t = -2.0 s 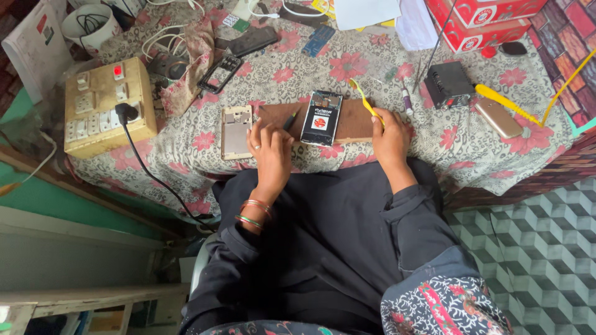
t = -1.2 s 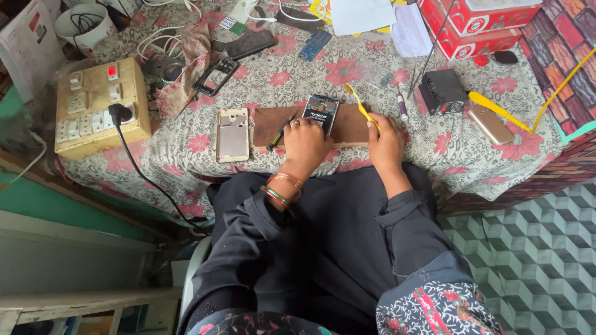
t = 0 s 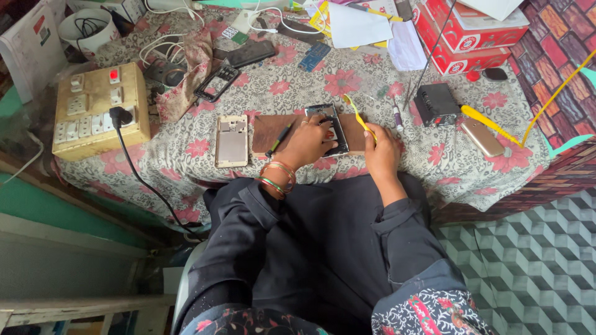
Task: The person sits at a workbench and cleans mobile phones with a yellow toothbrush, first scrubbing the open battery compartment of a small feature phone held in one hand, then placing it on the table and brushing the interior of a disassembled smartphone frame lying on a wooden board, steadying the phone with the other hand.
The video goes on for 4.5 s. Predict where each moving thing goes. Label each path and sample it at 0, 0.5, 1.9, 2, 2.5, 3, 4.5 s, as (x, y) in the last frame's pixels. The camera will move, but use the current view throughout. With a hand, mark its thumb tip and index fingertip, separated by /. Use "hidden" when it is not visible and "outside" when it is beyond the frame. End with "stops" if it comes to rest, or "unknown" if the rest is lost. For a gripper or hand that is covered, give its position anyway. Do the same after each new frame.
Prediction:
yellow toothbrush: (360, 120) (361, 120) (360, 120) (361, 119) (363, 120) (362, 120) (351, 131)
disassembled smartphone frame: (327, 129) (328, 129) (328, 129) (328, 129) (328, 129) (328, 129) (322, 141)
black phone battery with red and white label: (329, 132) (326, 126) (248, 131) (242, 132) (230, 130) (233, 135) (233, 135)
left hand: (337, 145)/(332, 123) (327, 137)/(341, 118) (260, 123)/(264, 108) (237, 129)/(244, 112) (255, 141)/(250, 128) (327, 164)/(331, 142) (330, 172)/(318, 147)
right hand: (367, 132)/(368, 124) (367, 131)/(368, 123) (366, 133)/(368, 124) (367, 132)/(368, 124) (369, 133)/(371, 124) (368, 134)/(369, 124) (360, 143)/(359, 131)

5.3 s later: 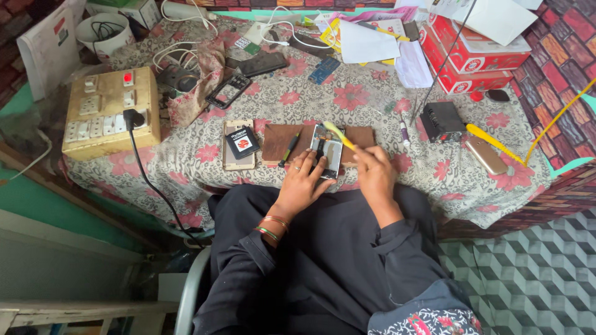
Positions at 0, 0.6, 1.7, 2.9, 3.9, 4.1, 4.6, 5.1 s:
yellow toothbrush: (349, 143) (359, 144) (348, 169) (334, 149) (353, 150) (342, 158) (358, 165) (357, 185)
left hand: (334, 181)/(323, 157) (334, 181)/(323, 157) (331, 180)/(322, 156) (332, 180)/(323, 157) (313, 186)/(308, 155) (296, 215)/(300, 183) (289, 225)/(285, 208) (289, 225)/(285, 209)
right hand: (356, 157)/(354, 148) (364, 157)/(365, 146) (361, 177)/(358, 164) (347, 162)/(343, 150) (362, 166)/(360, 154) (351, 170)/(349, 159) (367, 178)/(365, 167) (369, 200)/(368, 191)

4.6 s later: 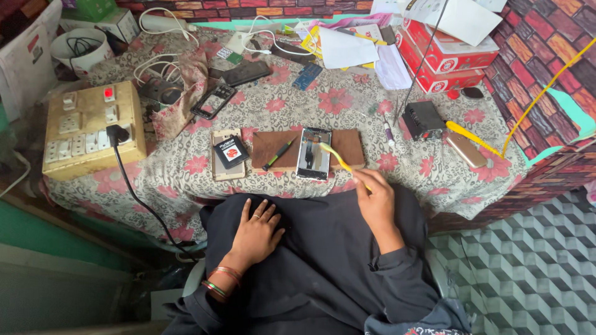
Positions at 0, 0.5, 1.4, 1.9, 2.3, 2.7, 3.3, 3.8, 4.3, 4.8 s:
yellow toothbrush: (346, 167) (347, 187) (334, 192) (346, 189) (346, 189) (350, 189) (351, 188) (349, 189) (357, 175) (341, 163)
small black and green screwdriver: (278, 154) (278, 154) (278, 154) (278, 154) (280, 153) (278, 168) (295, 150) (280, 171) (285, 171) (280, 172)
left hand: (282, 231)/(277, 215) (282, 231)/(277, 216) (284, 229)/(279, 217) (271, 209)/(266, 222) (272, 176)/(274, 154) (275, 177)/(272, 167) (290, 163)/(295, 152) (272, 193)/(277, 177) stops
right hand: (356, 179)/(353, 169) (359, 200)/(357, 191) (350, 205)/(348, 197) (356, 201)/(355, 193) (357, 201)/(356, 192) (359, 201)/(359, 193) (361, 200)/(360, 191) (359, 201)/(358, 192) (365, 185)/(364, 176) (351, 172)/(346, 160)

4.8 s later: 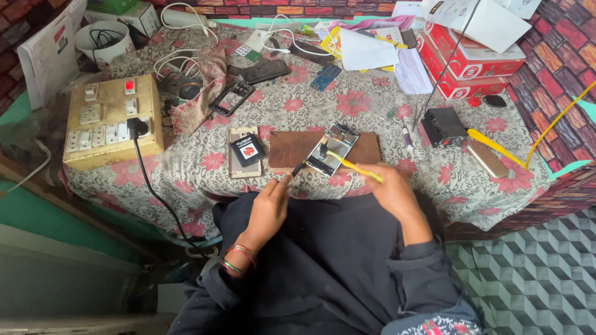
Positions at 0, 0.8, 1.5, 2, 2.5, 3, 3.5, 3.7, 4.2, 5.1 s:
yellow toothbrush: (355, 167) (362, 147) (357, 148) (358, 147) (362, 163) (360, 156) (345, 155) (358, 157) stops
right hand: (365, 176)/(361, 163) (371, 159)/(369, 147) (365, 160)/(362, 147) (368, 158)/(366, 146) (368, 179)/(366, 166) (366, 173)/(366, 160) (353, 168)/(355, 158) (361, 168)/(363, 159) stops

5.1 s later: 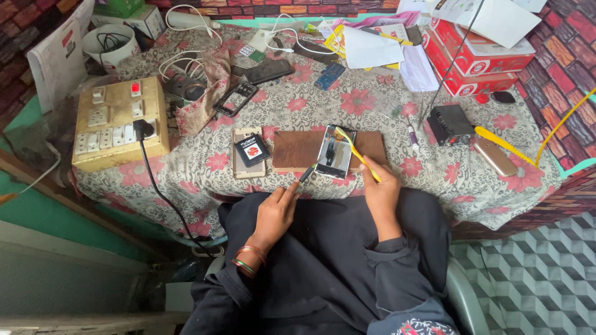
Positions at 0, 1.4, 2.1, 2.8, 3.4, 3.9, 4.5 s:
yellow toothbrush: (359, 154) (368, 161) (374, 159) (365, 159) (362, 159) (368, 153) (359, 156)
right hand: (364, 166)/(369, 156) (377, 171)/(379, 161) (379, 169)/(381, 160) (371, 171)/(373, 162) (370, 171)/(372, 161) (373, 167)/(375, 156) (365, 169)/(367, 157)

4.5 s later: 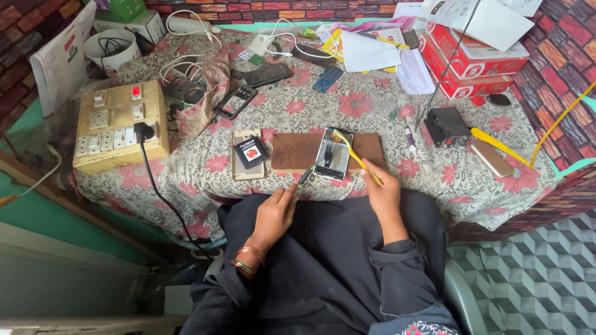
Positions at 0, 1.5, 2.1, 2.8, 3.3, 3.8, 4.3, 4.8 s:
right hand: (363, 171)/(365, 160) (352, 175)/(355, 160) (361, 177)/(361, 161) (370, 171)/(372, 157) (370, 168)/(372, 155) (370, 172)/(372, 159) (365, 178)/(364, 165) (366, 177)/(366, 164)

